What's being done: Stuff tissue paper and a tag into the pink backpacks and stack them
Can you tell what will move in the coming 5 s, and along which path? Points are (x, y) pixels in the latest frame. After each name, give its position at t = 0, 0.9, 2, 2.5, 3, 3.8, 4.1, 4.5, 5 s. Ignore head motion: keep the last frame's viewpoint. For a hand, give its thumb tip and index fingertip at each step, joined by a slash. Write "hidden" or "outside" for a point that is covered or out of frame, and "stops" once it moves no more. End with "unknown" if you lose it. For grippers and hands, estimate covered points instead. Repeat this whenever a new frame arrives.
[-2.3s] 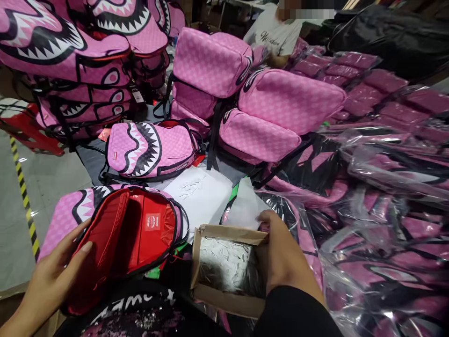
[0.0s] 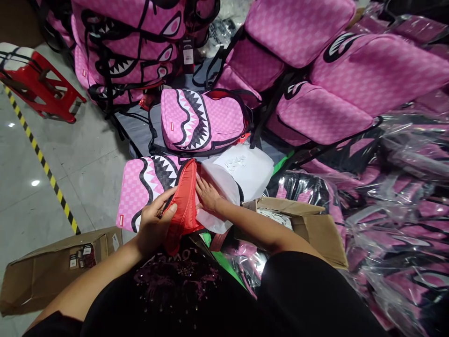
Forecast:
pink shark-mouth backpack: (172, 192) (177, 190) (174, 194) (206, 202) (192, 203) (191, 199) (193, 198) (191, 197) (189, 194)
white tissue paper sheet: (217, 197) (215, 195) (215, 190) (223, 182) (226, 188) (223, 194) (226, 195) (222, 197) (218, 188)
left hand: (176, 206)/(174, 188) (182, 205)/(183, 188) (187, 202)/(185, 185) (190, 214)/(188, 192) (216, 203)/(213, 202) (204, 211)/(218, 192) (218, 202)/(222, 197) (211, 205)/(224, 189) (211, 202)/(223, 184)
right hand: (199, 208)/(195, 183) (190, 195)/(185, 180) (195, 210)/(190, 194) (209, 205)/(202, 194) (243, 190)/(237, 179) (232, 185)/(226, 185) (236, 183)/(229, 184) (240, 181)/(235, 176) (213, 201)/(214, 192)

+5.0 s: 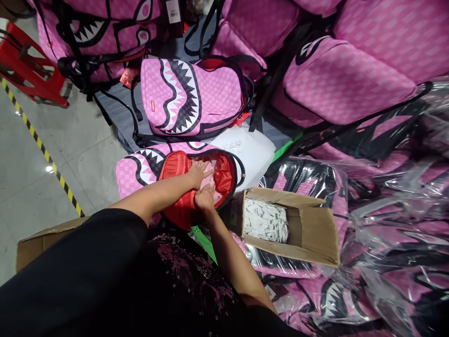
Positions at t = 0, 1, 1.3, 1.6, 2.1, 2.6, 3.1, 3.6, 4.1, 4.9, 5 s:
pink shark-mouth backpack: (175, 183) (176, 182) (175, 182) (175, 181) (176, 187) (181, 196) (179, 195) (173, 192) (174, 185) (177, 181) (176, 181)
white tissue paper sheet: (206, 176) (209, 184) (208, 181) (207, 179) (204, 187) hidden hidden hidden hidden hidden hidden
left hand: (197, 191)/(212, 171) (210, 172)/(211, 167) (206, 179)/(216, 160) (209, 177)/(215, 157) (214, 177)/(216, 160) (187, 188)/(191, 168) (140, 203)/(125, 184) (139, 204)/(128, 184) (196, 214)/(200, 202) (204, 205)/(205, 205) (204, 205)/(205, 206)
right hand: (200, 190)/(202, 179) (203, 186)/(214, 180) (202, 186)/(213, 179) (202, 187)/(214, 180) (204, 191)/(210, 184) (215, 213)/(214, 201) (218, 219)/(218, 211) (206, 216)/(220, 209) (202, 217)/(206, 207) (209, 210)/(222, 203) (209, 208)/(222, 202)

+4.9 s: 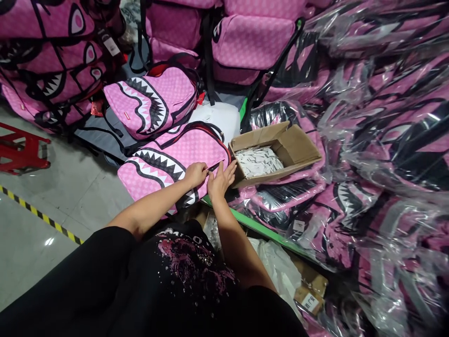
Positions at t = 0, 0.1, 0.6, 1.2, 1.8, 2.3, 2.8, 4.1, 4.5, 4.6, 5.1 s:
pink shark-mouth backpack: (175, 164) (175, 164) (175, 163) (175, 163) (178, 166) (174, 165) (176, 166) (159, 218) (173, 178) (174, 173) (176, 193)
left hand: (206, 170)/(207, 172) (205, 170)/(207, 172) (207, 171)/(208, 173) (206, 171)/(205, 172) (207, 166)/(203, 169) (202, 165)/(196, 169) (200, 170)/(196, 175) (146, 185)/(145, 163) (95, 170)/(114, 161) (95, 152)/(119, 149) (166, 133)/(149, 157)
right hand: (211, 173)/(219, 162) (211, 172)/(219, 162) (214, 170)/(214, 170) (219, 165)/(217, 165) (213, 184)/(212, 180) (197, 197)/(204, 197) (191, 201)/(194, 201) (146, 153)/(156, 161) (198, 117)/(215, 122) (198, 115)/(213, 123) (208, 126)/(216, 134)

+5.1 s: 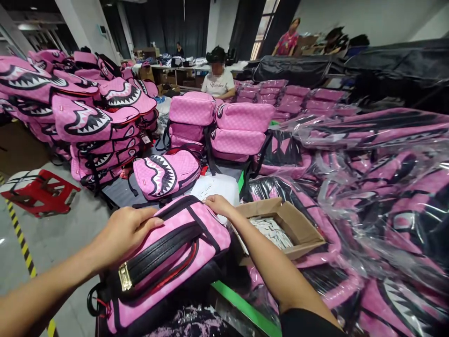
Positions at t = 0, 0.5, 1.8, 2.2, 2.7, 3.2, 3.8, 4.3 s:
pink shark-mouth backpack: (165, 262) (167, 234) (173, 227) (176, 233) (175, 233) (173, 245) (179, 245) (173, 245)
left hand: (160, 215)/(147, 228) (160, 202)/(145, 207) (152, 188)/(136, 203) (136, 219)/(147, 210) (145, 250)/(145, 243) (140, 292)/(134, 268) (149, 290)/(141, 275) (155, 247)/(167, 219)
right hand: (203, 199)/(209, 206) (196, 205)/(198, 209) (150, 254)/(158, 261) (163, 243)/(169, 248) (168, 267)/(173, 274) (175, 297)/(181, 315) (169, 298)/(172, 318) (160, 274)/(167, 239)

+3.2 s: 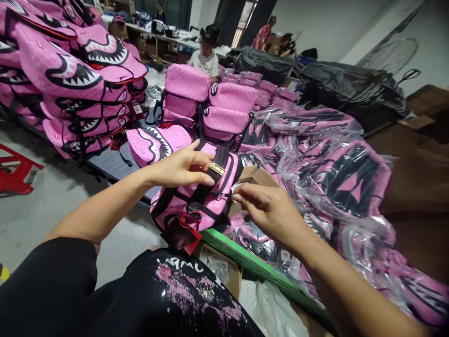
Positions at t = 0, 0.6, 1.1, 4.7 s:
pink shark-mouth backpack: (196, 189) (202, 189) (193, 191) (247, 72)
pink shark-mouth backpack: (158, 145) (158, 145) (158, 145) (145, 161)
left hand: (220, 183)/(200, 180) (233, 175)/(211, 181) (217, 164)/(223, 146) (159, 180)/(158, 169)
right hand: (232, 194)/(235, 204) (225, 198)/(227, 209) (223, 179)/(221, 162) (174, 150)/(176, 150)

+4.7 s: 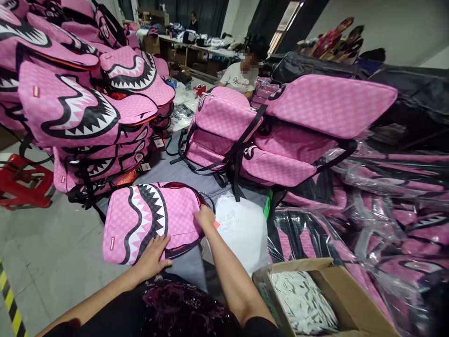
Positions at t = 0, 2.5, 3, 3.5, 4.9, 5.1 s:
pink shark-mouth backpack: (154, 223) hidden (158, 247) (145, 243) (151, 231) (151, 227)
white tissue paper sheet: (240, 232) (240, 232) (240, 232) (240, 232) (223, 224) (225, 224)
small white packet: hidden (303, 307) (285, 257) hidden hidden hidden
right hand: (195, 212)/(198, 210) (296, 307)/(298, 306) (284, 258)/(288, 263) (193, 228)/(190, 226) (244, 221)/(245, 224) (239, 220)/(238, 220)

